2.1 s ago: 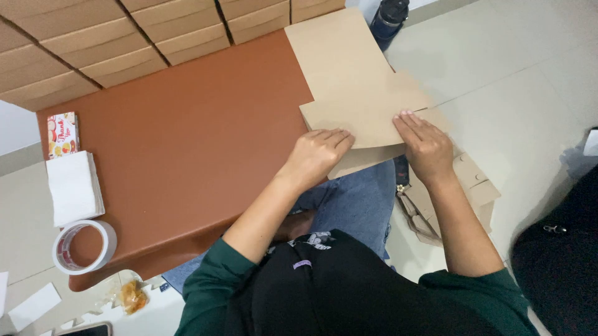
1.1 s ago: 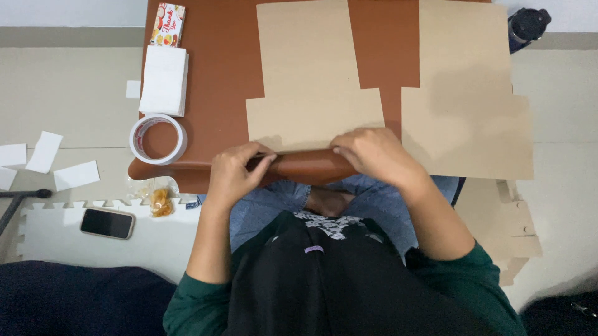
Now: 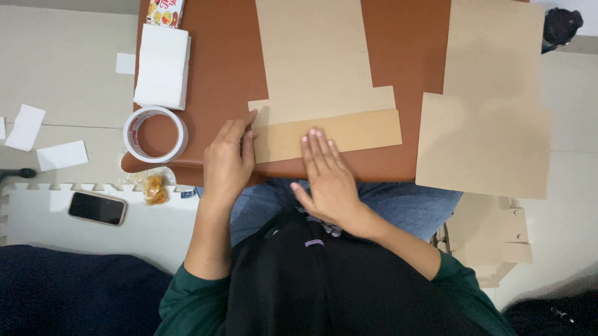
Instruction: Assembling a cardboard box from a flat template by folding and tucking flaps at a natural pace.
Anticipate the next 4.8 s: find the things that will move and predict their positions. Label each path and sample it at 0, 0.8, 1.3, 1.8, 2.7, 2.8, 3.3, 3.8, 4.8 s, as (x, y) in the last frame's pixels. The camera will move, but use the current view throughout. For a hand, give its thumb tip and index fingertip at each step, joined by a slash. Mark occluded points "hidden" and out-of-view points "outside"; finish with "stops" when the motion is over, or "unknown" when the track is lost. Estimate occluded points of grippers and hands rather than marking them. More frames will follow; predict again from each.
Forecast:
brown cardboard box template: (320, 82) (322, 94) (330, 92) (325, 87) (322, 86) (322, 87) (321, 89) (327, 88) (326, 93)
left hand: (249, 135)/(257, 115) (275, 181)/(280, 137) (260, 126)/(251, 133) (269, 98)/(243, 84) (248, 90)/(265, 67) (252, 91)/(266, 66) (287, 97)/(279, 73) (301, 77)/(305, 8) (289, 46)/(295, 53)
right hand: (292, 185)/(304, 140) (351, 186)/(352, 137) (400, 137)/(407, 127) (381, 103)/(404, 78) (280, 167)/(287, 125) (255, 170)/(261, 127) (358, 98)/(354, 91) (355, 75)/(351, 27) (356, 63)/(350, 48)

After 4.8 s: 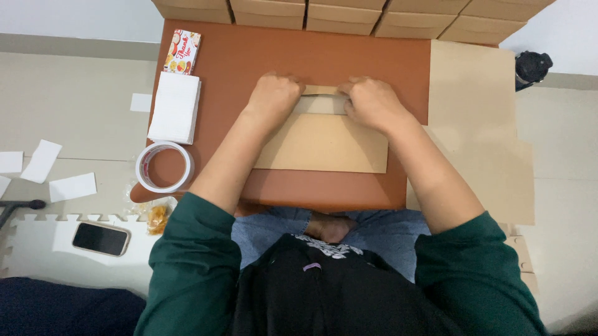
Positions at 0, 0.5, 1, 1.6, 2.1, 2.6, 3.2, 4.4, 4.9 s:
brown cardboard box template: (322, 131) (317, 134) (315, 136) (320, 135) (320, 136) (328, 126) (324, 146) (325, 149) (327, 151)
left hand: (289, 91)/(294, 96) (314, 117)/(307, 93) (298, 117)/(279, 91) (297, 117)/(280, 91) (308, 150)/(306, 120) (308, 176)/(315, 168) (314, 174)/(315, 136) (319, 144)/(307, 109) (313, 148)/(304, 111)
right hand: (348, 104)/(342, 92) (333, 118)/(332, 95) (299, 115)/(290, 86) (361, 113)/(358, 98) (344, 88)/(346, 91) (367, 61)/(366, 56) (336, 149)/(337, 149) (324, 142)/(324, 112) (308, 131)/(321, 108)

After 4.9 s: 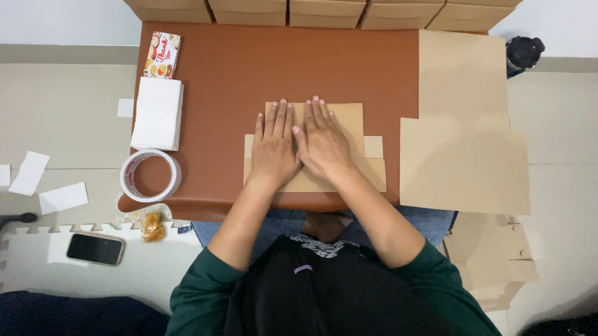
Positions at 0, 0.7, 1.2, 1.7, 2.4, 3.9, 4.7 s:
brown cardboard box template: (315, 149) (320, 151) (309, 135) (286, 127) (305, 133) (301, 144) (301, 139)
left hand: (301, 147)/(290, 109) (303, 166)/(301, 110) (247, 109)/(246, 100) (221, 143)/(195, 123) (355, 184)/(364, 154) (312, 222)/(317, 172) (307, 170)/(315, 152)
right hand: (294, 130)/(307, 106) (318, 215)/(314, 194) (362, 176)/(353, 166) (349, 195)/(342, 194) (402, 183)/(385, 177) (350, 214)/(356, 173) (353, 168)/(362, 167)

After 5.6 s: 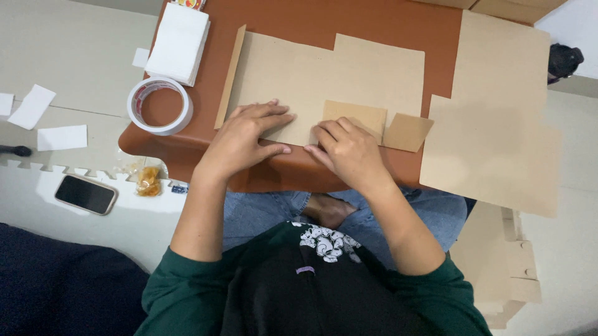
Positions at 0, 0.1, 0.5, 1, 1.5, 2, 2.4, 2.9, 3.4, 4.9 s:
brown cardboard box template: (322, 93) (323, 92) (319, 91) (319, 89) (337, 76) (335, 74) (335, 72) (332, 71) (331, 70) (327, 91)
left hand: (288, 152)/(291, 120) (288, 149)/(291, 124) (287, 123)/(291, 105) (276, 111)/(280, 107) (252, 117)/(259, 104) (264, 129)/(262, 119) (263, 105)/(252, 105) (241, 108)/(248, 106) (228, 126)/(232, 111) (342, 162)/(322, 110)
right hand: (310, 146)/(315, 132) (312, 141)/(316, 134) (316, 126)/(316, 122) (299, 128)/(294, 127) (313, 132)/(322, 116) (307, 122)/(314, 116) (308, 109)/(311, 103) (261, 121)/(261, 123) (247, 121)/(253, 117) (334, 178)/(340, 163)

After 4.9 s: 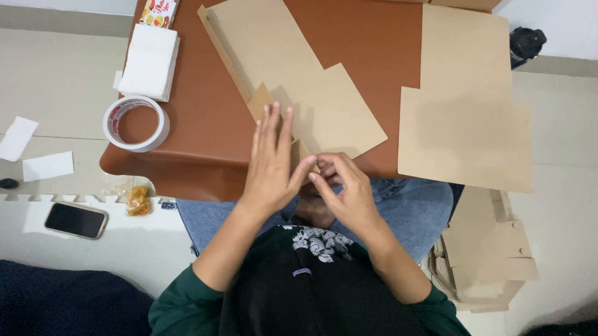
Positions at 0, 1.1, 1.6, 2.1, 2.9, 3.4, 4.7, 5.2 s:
brown cardboard box template: (294, 91) (291, 89) (290, 89) (289, 88) (280, 86) (280, 89) (282, 92) (283, 95)
left hand: (317, 158)/(292, 110) (331, 166)/(338, 123) (325, 148)/(333, 124) (327, 145)/(323, 107) (327, 145)/(306, 91) (326, 149)/(307, 103) (327, 144)/(304, 102) (330, 153)/(307, 111)
right hand: (311, 175)/(316, 160) (338, 162)/(329, 146) (336, 125)/(366, 98) (334, 128)/(366, 95) (335, 137)/(310, 113) (304, 88)/(316, 66) (302, 42)/(302, 30) (291, 38)/(292, 22)

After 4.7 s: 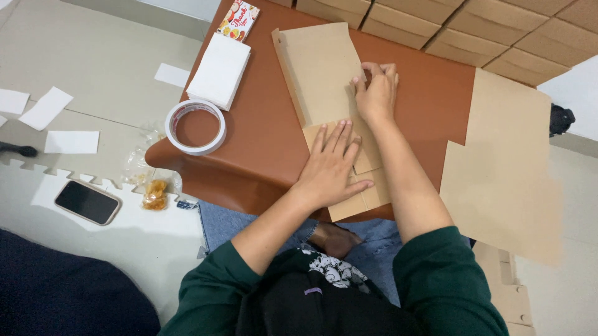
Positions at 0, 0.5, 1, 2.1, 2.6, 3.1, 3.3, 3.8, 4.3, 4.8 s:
brown cardboard box template: (335, 121) (335, 125) (330, 125) (332, 125) (341, 120) (360, 125) (368, 125) (371, 129) (366, 127) (357, 122)
left hand: (375, 182)/(359, 137) (376, 191)/(359, 145) (376, 189)/(358, 143) (374, 186)/(357, 141) (400, 157)/(381, 120) (372, 154)/(395, 136) (379, 167)/(384, 165) (400, 188)/(396, 190) (397, 194)/(389, 193) (379, 156)/(407, 126)
right hand: (359, 79)/(361, 68) (351, 73)/(356, 59) (324, 69)/(326, 42) (321, 50)/(319, 30) (422, 176)/(424, 138) (424, 200)/(434, 198) (438, 195)/(443, 196) (411, 184)/(418, 186) (463, 179)/(466, 170) (452, 150)/(448, 147)

